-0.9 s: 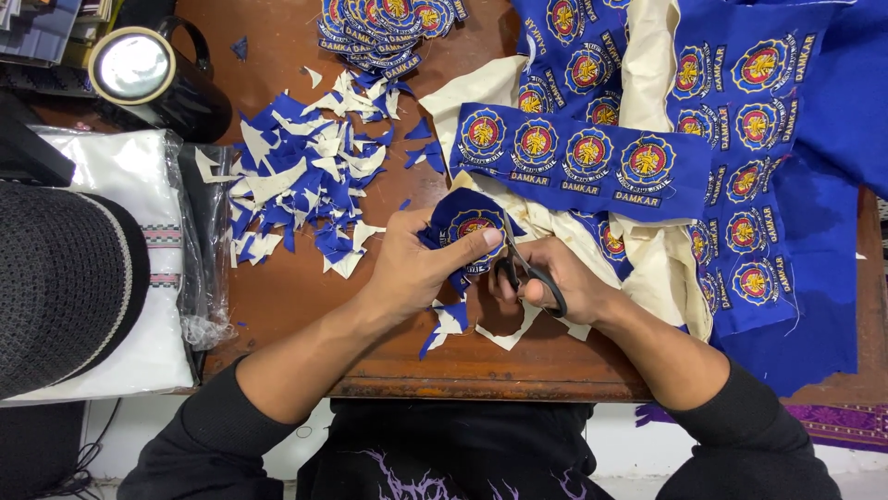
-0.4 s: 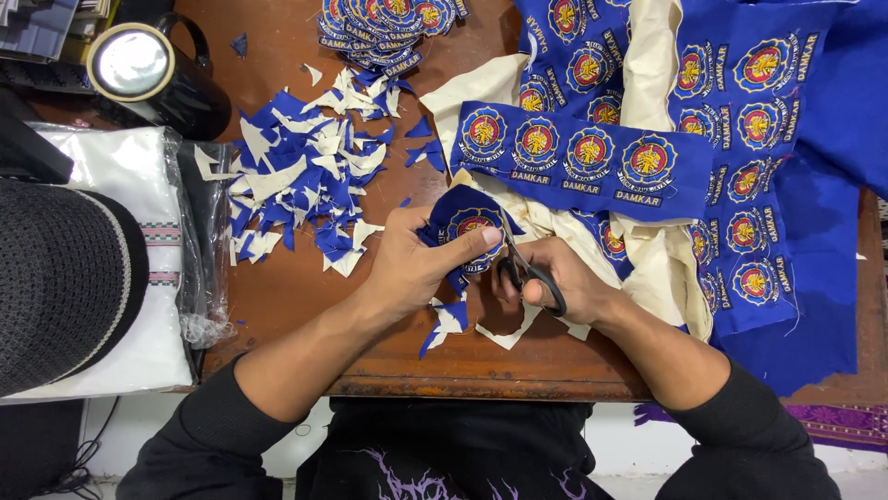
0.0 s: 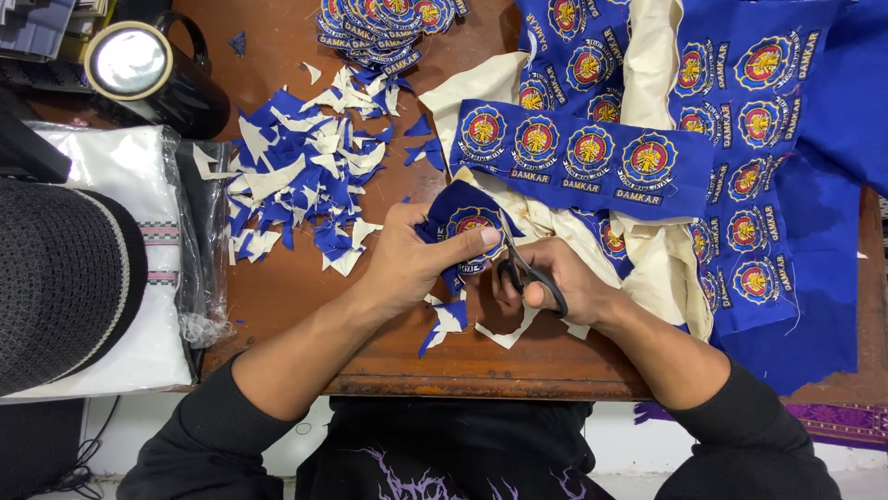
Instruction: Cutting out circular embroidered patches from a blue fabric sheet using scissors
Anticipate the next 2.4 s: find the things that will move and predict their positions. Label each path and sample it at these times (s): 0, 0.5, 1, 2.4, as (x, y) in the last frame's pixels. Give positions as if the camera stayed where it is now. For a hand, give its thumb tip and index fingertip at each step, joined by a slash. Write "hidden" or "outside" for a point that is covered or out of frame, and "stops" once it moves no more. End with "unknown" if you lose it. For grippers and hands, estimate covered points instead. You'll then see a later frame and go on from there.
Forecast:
left hand: (490, 231)/(481, 233) (495, 241)/(484, 242) (493, 234)/(489, 231) (507, 243)/(504, 235)
right hand: (518, 303)/(502, 304) (535, 310)/(508, 318) (538, 290)/(499, 309) (509, 301)/(495, 293)

